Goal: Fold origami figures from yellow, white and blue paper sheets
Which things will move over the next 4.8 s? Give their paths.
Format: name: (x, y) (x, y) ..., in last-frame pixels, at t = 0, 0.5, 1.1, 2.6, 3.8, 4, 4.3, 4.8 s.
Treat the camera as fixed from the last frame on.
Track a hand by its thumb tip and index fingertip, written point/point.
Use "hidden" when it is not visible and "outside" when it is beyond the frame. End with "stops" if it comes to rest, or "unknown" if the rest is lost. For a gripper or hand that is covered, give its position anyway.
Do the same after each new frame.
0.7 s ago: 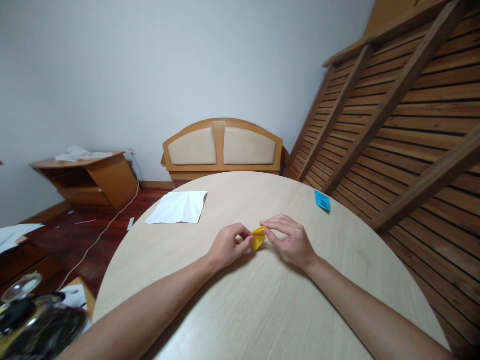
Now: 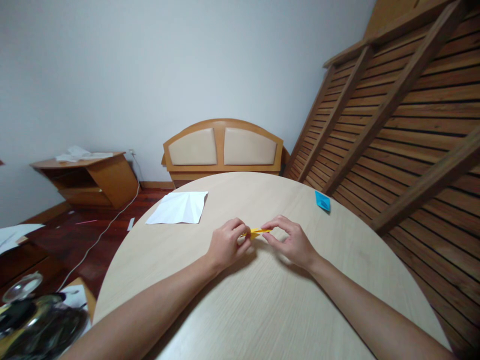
yellow origami crane: (257, 233) (259, 240) (260, 241) (257, 241) (261, 242) (262, 241) (259, 238) (255, 230)
right hand: (264, 232)/(262, 231) (263, 232)/(264, 235) (275, 214)/(270, 222) (262, 235)/(259, 234) (261, 227)/(264, 222) (265, 224)/(263, 215) (264, 226)/(265, 213) (267, 225)/(263, 216)

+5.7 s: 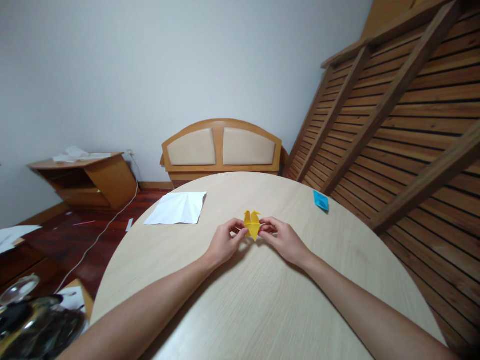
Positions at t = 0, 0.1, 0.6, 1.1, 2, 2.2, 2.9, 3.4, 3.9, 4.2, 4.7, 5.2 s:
yellow origami crane: (253, 226) (253, 226) (253, 228) (254, 229) (253, 229) (254, 229) (256, 235) (255, 233) (253, 230) (255, 235) (300, 211) (331, 212)
left hand: (248, 229)/(249, 229) (249, 231)/(250, 229) (249, 234)/(247, 227) (248, 234)/(245, 234) (249, 234)/(243, 231) (250, 235)/(241, 231) (252, 240)/(246, 229) (251, 234)/(250, 236) (248, 232)/(248, 234) (249, 234)/(250, 236) (245, 240)/(247, 236) (245, 240)/(247, 236)
right hand: (258, 232)/(256, 224) (259, 232)/(255, 223) (260, 233)/(257, 223) (260, 233)/(259, 220) (258, 234)/(258, 221) (257, 238)/(256, 221) (258, 234)/(257, 219) (260, 234)/(259, 218) (264, 229)/(259, 228) (260, 231)/(259, 233) (307, 200)/(310, 205) (338, 207)/(342, 208)

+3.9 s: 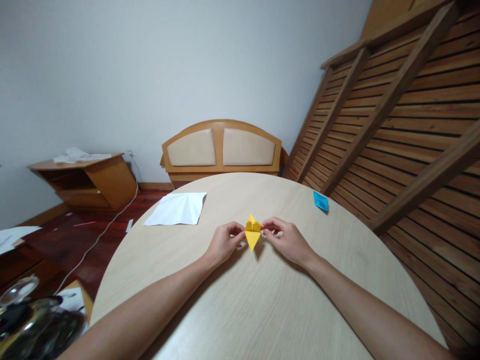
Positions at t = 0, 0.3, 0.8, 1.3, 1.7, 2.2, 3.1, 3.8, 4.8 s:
yellow origami crane: (253, 231) (254, 236) (300, 212) (330, 213) stops
white paper sheet: (177, 209) (177, 209) (177, 209) (177, 209) (177, 209) (177, 209) (173, 208) (252, 253) (254, 262)
left hand: (247, 233)/(248, 234) (248, 235)/(249, 236) (245, 241)/(247, 237) (245, 241)/(247, 237) (244, 241)/(247, 238) (244, 241)/(247, 238) (206, 216)/(198, 215) (248, 245)/(254, 236) (243, 243)/(247, 226)
right hand: (263, 230)/(259, 229) (260, 232)/(259, 234) (306, 201)/(310, 205) (338, 208)/(341, 209) (332, 212)/(340, 212) (287, 215)/(287, 208) (262, 247)/(256, 227) (263, 235)/(259, 225) (258, 238)/(261, 222)

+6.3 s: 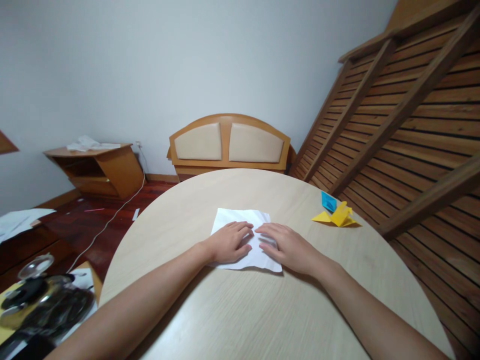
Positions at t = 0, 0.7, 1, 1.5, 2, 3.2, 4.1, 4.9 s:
white paper sheet: (245, 236) (247, 226) (246, 223) (245, 220) (249, 220) (257, 226) stops
left hand: (250, 249)/(255, 237) (254, 263)/(260, 244) (253, 247)/(257, 239) (251, 235)/(249, 242) (246, 230)/(242, 238) (254, 242)/(253, 231) (257, 248)/(253, 227) (263, 253)/(257, 228)
right hand: (261, 246)/(254, 233) (270, 237)/(269, 222) (264, 254)/(260, 229) (267, 235)/(264, 234) (267, 233)/(266, 233) (270, 256)/(259, 257) (265, 253)/(257, 252) (263, 248)/(257, 247)

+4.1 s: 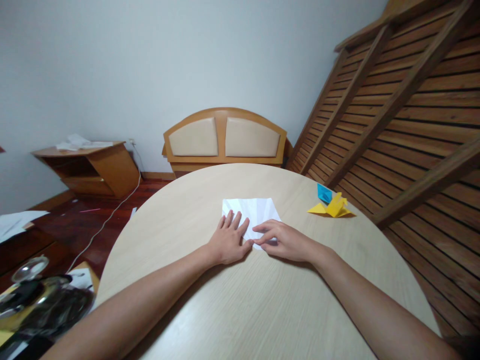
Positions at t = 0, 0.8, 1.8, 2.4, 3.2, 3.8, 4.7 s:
left hand: (254, 241)/(249, 220) (259, 246)/(253, 221) (250, 234)/(247, 211) (251, 237)/(256, 226) (251, 246)/(253, 228) (251, 250)/(258, 229) (253, 251)/(259, 232)
right hand: (261, 246)/(253, 245) (260, 241)/(253, 241) (260, 241)/(250, 238) (262, 248)/(251, 239) (288, 234)/(270, 232) (275, 231)/(279, 238) (266, 225)/(266, 225)

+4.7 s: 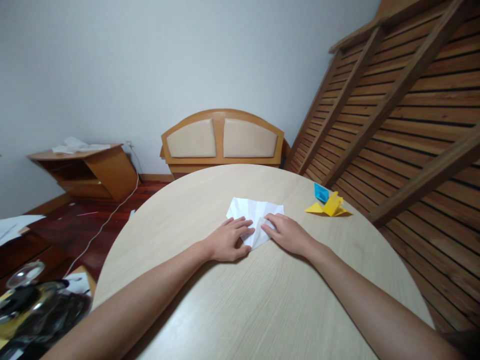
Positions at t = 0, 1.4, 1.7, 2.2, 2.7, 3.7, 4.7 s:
right hand: (262, 225)/(262, 224) (262, 229)/(257, 228) (260, 237)/(254, 226) (276, 226)/(272, 214) (256, 241)/(257, 217) (268, 227)/(270, 208) (275, 220)/(273, 204)

